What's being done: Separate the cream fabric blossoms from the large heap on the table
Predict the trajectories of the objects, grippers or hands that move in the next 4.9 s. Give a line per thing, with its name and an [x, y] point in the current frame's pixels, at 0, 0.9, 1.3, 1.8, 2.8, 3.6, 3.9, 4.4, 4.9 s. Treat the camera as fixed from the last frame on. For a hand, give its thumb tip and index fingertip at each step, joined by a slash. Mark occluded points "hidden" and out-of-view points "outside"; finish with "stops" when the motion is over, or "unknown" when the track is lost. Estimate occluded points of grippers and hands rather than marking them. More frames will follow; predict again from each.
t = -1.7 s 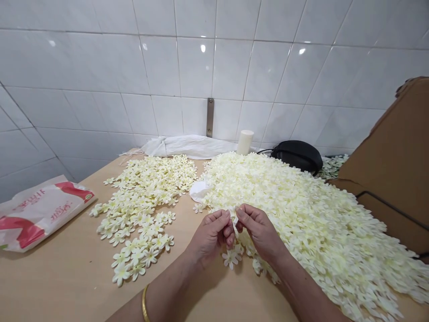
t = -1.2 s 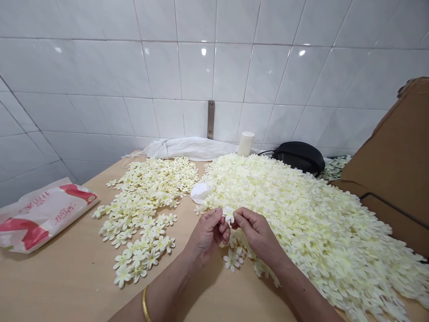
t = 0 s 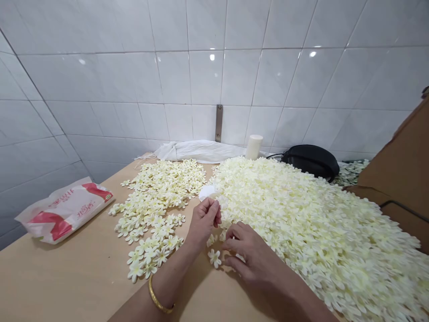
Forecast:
cream fabric blossom: hidden hidden [215, 257] [213, 258] [238, 220] [233, 227] [236, 228] stops
left hand: [220, 201]/[217, 214] [243, 223]/[238, 229] [236, 219]/[233, 223] [212, 266]/[217, 276] [235, 213]/[238, 231] [234, 219]/[227, 226] [237, 225]/[231, 228] [237, 223]/[234, 229] [237, 228]/[235, 228]
right hand: [229, 256]/[223, 259] [244, 217]/[248, 230] [253, 211]/[255, 219] [250, 217]/[246, 222] [253, 221]/[244, 220] [238, 226]/[234, 234] [243, 227]/[242, 238] [243, 222]/[245, 234] [243, 221]/[246, 235]

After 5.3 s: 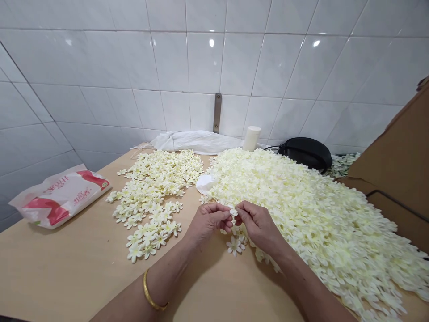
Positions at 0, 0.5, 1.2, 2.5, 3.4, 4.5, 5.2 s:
right hand: [236, 209]/[235, 221] [244, 203]/[243, 214] [230, 213]/[222, 215] [233, 212]/[234, 217] [235, 205]/[247, 221] [256, 196]/[256, 195] [233, 212]/[235, 220]

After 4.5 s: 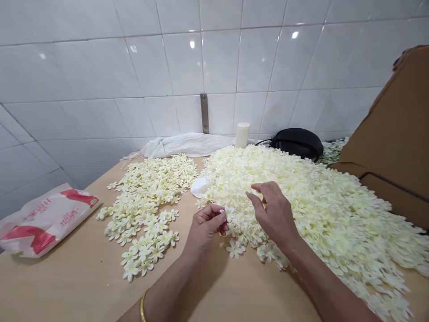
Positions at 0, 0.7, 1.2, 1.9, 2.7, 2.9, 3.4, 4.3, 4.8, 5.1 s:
cream fabric blossom: hidden hidden hidden hidden hidden hidden [162, 246] [219, 258] [230, 266] [226, 257]
left hand: [228, 214]/[224, 215] [230, 215]/[223, 214] [232, 219]/[230, 218] [215, 205]/[215, 207] [181, 202]/[182, 205] [162, 216]/[164, 222] [153, 255]/[157, 248] [218, 247]/[213, 260] [222, 277]/[235, 258] [230, 272]/[227, 277]
right hand: [251, 193]/[251, 193] [229, 214]/[232, 221] [228, 210]/[240, 222] [236, 206]/[234, 208] [219, 225]/[220, 221] [217, 227]/[217, 221] [175, 244]/[173, 243] [217, 240]/[220, 271] [227, 243]/[238, 273] [242, 246]/[239, 267]

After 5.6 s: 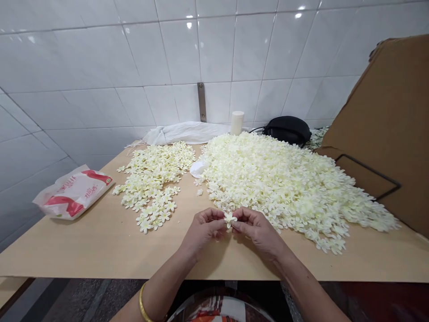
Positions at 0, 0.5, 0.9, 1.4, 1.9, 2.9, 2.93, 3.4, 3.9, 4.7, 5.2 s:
cream fabric blossom: [229, 219] [228, 225] [222, 215] [226, 215] [223, 219] [235, 224] [235, 224] [227, 221] [220, 217] [212, 220] [208, 217]
left hand: [229, 221]/[225, 219] [230, 229]/[228, 226] [221, 218]/[219, 220] [229, 218]/[227, 219] [226, 226]/[219, 224] [234, 221]/[231, 221] [234, 221]/[232, 221] [232, 218]/[237, 226] [219, 218]/[223, 222] [212, 214]/[214, 222] [165, 177]/[168, 173]
right hand: [230, 222]/[233, 222] [228, 226]/[231, 228] [230, 220]/[223, 221] [225, 216]/[229, 217] [232, 224]/[226, 223] [236, 228]/[234, 213] [237, 227]/[233, 212] [234, 227]/[226, 222] [222, 220]/[222, 226] [216, 221]/[216, 229] [213, 224]/[212, 218]

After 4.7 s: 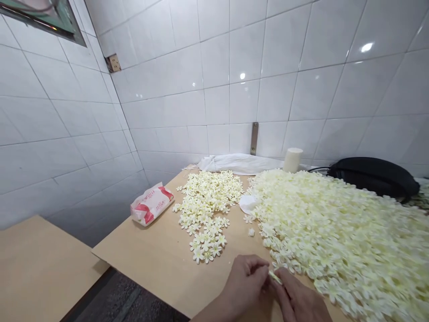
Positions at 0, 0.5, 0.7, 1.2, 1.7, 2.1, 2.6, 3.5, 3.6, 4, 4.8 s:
cream fabric blossom: [274, 276] [267, 269] [265, 267] [252, 252] stops
cream fabric blossom: hidden hidden hidden [253, 235] [286, 276] [293, 291] [296, 295] [305, 287] [311, 282] [311, 288] [307, 304]
left hand: [272, 266]/[273, 279] [216, 204]/[219, 201] [214, 204]/[219, 206] [249, 240]/[246, 231] [286, 265]/[287, 270] [296, 291]/[290, 286] [294, 297]/[285, 296] [307, 298]/[302, 297] [317, 298]/[314, 292] [317, 294]/[301, 284] [273, 275]/[272, 264]
right hand: [277, 278]/[276, 289] [274, 281]/[270, 271] [272, 279]/[268, 270] [291, 268]/[280, 248] [287, 277]/[291, 290] [302, 295]/[294, 297] [296, 301]/[299, 310] [316, 299]/[306, 300] [326, 295]/[311, 292] [330, 315]/[306, 291] [303, 300]/[309, 321]

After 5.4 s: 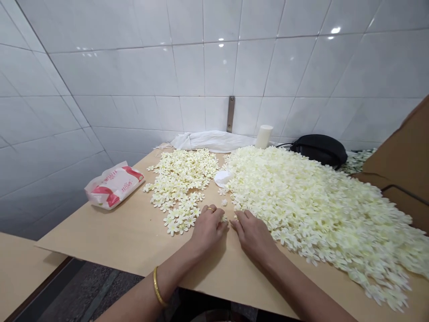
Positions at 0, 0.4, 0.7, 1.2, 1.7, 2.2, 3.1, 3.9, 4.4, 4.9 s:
cream fabric blossom: [244, 235] [232, 227] [234, 226] [234, 226] hidden hidden hidden hidden hidden hidden
left hand: [223, 222]/[225, 219] [223, 201]/[227, 206] [207, 189]/[209, 195] [201, 194]/[201, 194] [243, 224]/[241, 234] [244, 244]/[243, 250] [224, 234]/[233, 237] [255, 234]/[247, 247] [244, 216]/[240, 231] [239, 200]/[237, 217]
right hand: [235, 221]/[235, 221] [234, 216]/[233, 220] [241, 221]/[236, 223] [244, 227]/[239, 226] [245, 222]/[246, 236] [267, 242]/[268, 256] unknown

